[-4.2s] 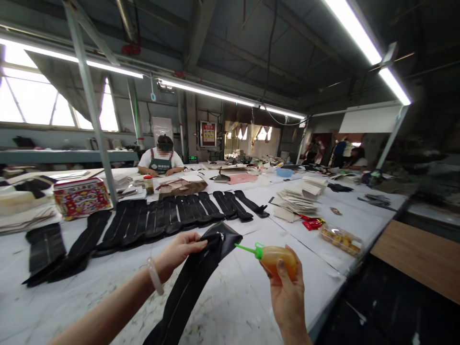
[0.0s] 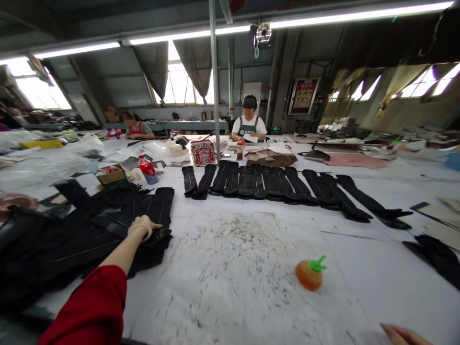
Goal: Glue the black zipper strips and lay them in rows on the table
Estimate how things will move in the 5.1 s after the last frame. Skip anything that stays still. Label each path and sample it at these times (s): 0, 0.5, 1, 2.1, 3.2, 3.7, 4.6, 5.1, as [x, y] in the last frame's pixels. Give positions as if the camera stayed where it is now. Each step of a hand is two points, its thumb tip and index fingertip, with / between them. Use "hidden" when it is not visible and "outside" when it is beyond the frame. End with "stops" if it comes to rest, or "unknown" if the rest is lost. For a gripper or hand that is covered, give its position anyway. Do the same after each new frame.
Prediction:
black zipper strip: [157, 225] [155, 227] [174, 233] [265, 271] [267, 267] [269, 274] [267, 279] [267, 280]
left hand: [162, 224]/[149, 222] [141, 229]/[139, 229] [173, 228]/[168, 204] [267, 272]/[279, 286] [283, 297]/[284, 293] [278, 287]/[287, 294] [273, 319]/[285, 298] [269, 311]/[280, 301]

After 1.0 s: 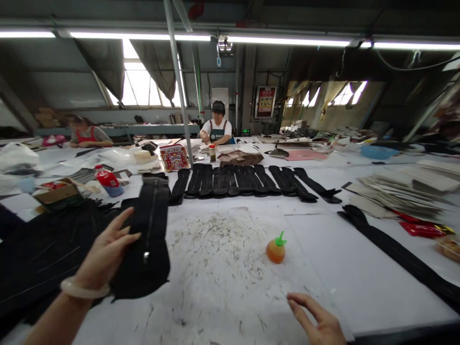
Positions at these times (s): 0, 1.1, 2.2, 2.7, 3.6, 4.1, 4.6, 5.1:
amber glue bottle with green nozzle: [276, 251] [276, 251] [276, 251] [276, 251] [276, 251] [277, 250] [342, 252] [316, 259]
black zipper strip: [147, 240] [240, 256] [241, 252] [243, 258] [242, 263] [243, 265] [240, 268] [236, 271]
left hand: [145, 234]/[138, 212] [242, 257]/[252, 266] [255, 274]/[256, 270] [251, 266]/[258, 270] [249, 295]/[258, 275] [246, 289]/[254, 279] [241, 283]/[250, 271] [240, 265]/[251, 254]

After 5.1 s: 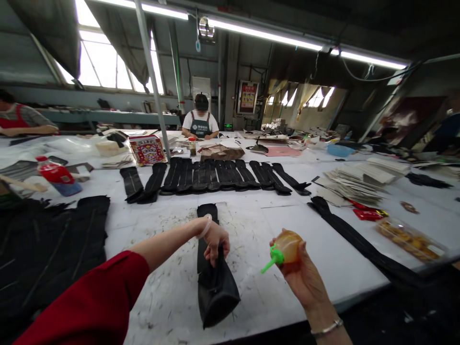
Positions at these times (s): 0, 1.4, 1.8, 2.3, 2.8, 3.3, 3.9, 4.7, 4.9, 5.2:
amber glue bottle with green nozzle: [287, 247] [249, 226] [251, 226] [260, 231] [271, 236] [292, 238] [308, 233] [312, 239] [312, 241] [304, 241]
black zipper strip: [213, 266] [216, 265] [215, 265] [216, 264] [218, 262] [229, 248] [236, 240] [237, 230] [236, 227] [235, 220]
left hand: [217, 260]/[228, 248] [213, 268]/[218, 261] [211, 268]/[221, 262] [211, 261]/[220, 257] [214, 257]/[219, 251] [224, 239]/[224, 235] [231, 233]/[232, 228] [235, 222]/[235, 220] [236, 220]/[235, 217] [238, 211]/[232, 210]
right hand: [300, 239]/[286, 233] [245, 231]/[246, 209] [248, 228]/[247, 210] [260, 232]/[256, 214] [274, 236]/[266, 219] [299, 232]/[288, 223] [314, 230]/[306, 222] [321, 237]/[310, 225] [320, 238]/[309, 226] [315, 239]/[301, 229]

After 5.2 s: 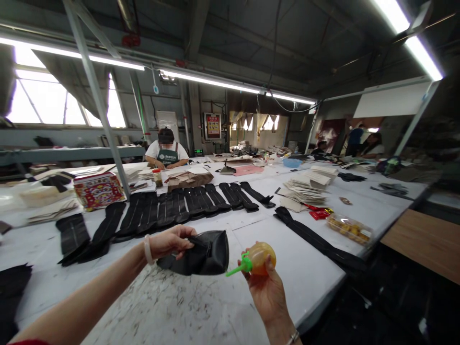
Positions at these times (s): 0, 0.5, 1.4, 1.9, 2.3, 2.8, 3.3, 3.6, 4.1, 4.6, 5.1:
amber glue bottle with green nozzle: [260, 259] [273, 240] [273, 239] [271, 242] [268, 245] [260, 260] [242, 287] [243, 270] [243, 277] stops
black zipper strip: [194, 254] [183, 263] [195, 265] [193, 272] [192, 271] [180, 293] [167, 299] [168, 298] [175, 301] [172, 300] [170, 297]
left hand: [195, 244]/[192, 243] [194, 236]/[184, 239] [203, 238]/[192, 243] [205, 238]/[194, 240] [206, 237]/[194, 240] [189, 228]/[177, 232] [164, 265]/[153, 266] [171, 301]/[165, 289] [177, 311]/[175, 304] [179, 309]/[176, 309] [189, 317]/[188, 313]
right hand: [268, 253]/[259, 246] [279, 236]/[274, 231] [275, 236]/[277, 231] [273, 240]/[282, 227] [269, 242]/[278, 230] [269, 245]/[258, 250] [245, 282]/[239, 277] [240, 269]/[240, 264] [242, 293]/[251, 271] outside [195, 316]/[198, 330]

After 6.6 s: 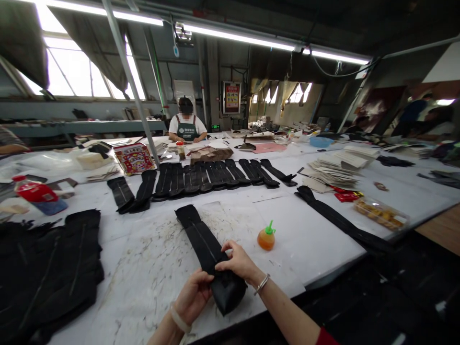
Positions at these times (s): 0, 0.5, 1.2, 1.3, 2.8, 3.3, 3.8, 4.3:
amber glue bottle with green nozzle: [266, 239] [266, 239] [267, 238] [267, 238] [236, 229] [229, 228] stops
black zipper strip: [208, 255] [207, 256] [205, 261] [205, 261] [196, 274] stops
left hand: [216, 277]/[216, 265] [218, 281]/[212, 272] [216, 284]/[219, 268] [215, 284]/[218, 269] [197, 279]/[202, 270] stops
right hand: [216, 267]/[221, 253] [215, 278]/[220, 262] [263, 246]/[273, 232] [261, 245]/[268, 232] [237, 231]/[237, 214] [231, 235]/[229, 212] [230, 232]/[227, 211] [234, 231]/[229, 214]

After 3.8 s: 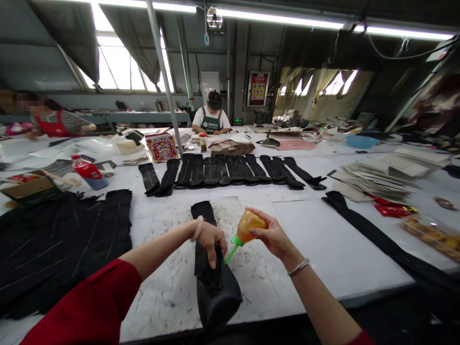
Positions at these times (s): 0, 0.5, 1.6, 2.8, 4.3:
amber glue bottle with green nozzle: [249, 227] [252, 228] [272, 234] [306, 234] [326, 229]
black zipper strip: [213, 265] [212, 264] [214, 260] [231, 238] [225, 228]
left hand: [213, 272]/[220, 265] [212, 270]/[217, 263] [212, 256]/[214, 247] [233, 230]/[233, 230] [245, 206]/[233, 207]
right hand: [249, 231]/[247, 209] [253, 231]/[249, 211] [275, 236]/[266, 219] [308, 233]/[303, 221] [328, 228]/[321, 221]

